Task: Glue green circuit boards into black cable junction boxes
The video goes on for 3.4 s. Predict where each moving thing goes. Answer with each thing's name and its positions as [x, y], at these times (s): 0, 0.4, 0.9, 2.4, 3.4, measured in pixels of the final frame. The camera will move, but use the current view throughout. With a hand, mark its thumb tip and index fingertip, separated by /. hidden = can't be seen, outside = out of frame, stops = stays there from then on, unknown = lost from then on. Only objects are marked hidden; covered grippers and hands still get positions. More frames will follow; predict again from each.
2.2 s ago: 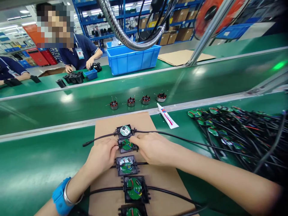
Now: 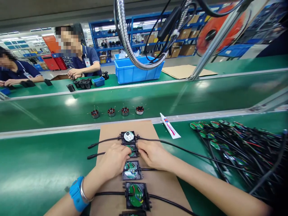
black junction box with green circuit board and cable: [131, 151] [132, 151] [132, 151] [131, 157] [131, 157]
left hand: [127, 155]/[131, 155] [126, 156]/[134, 155] [127, 157]/[138, 154] [118, 140]/[120, 141] [116, 143]/[116, 146]
right hand: [141, 149]/[141, 154] [140, 152]/[138, 154] [141, 149]/[138, 152] [136, 143]/[135, 145] [136, 146]/[136, 147]

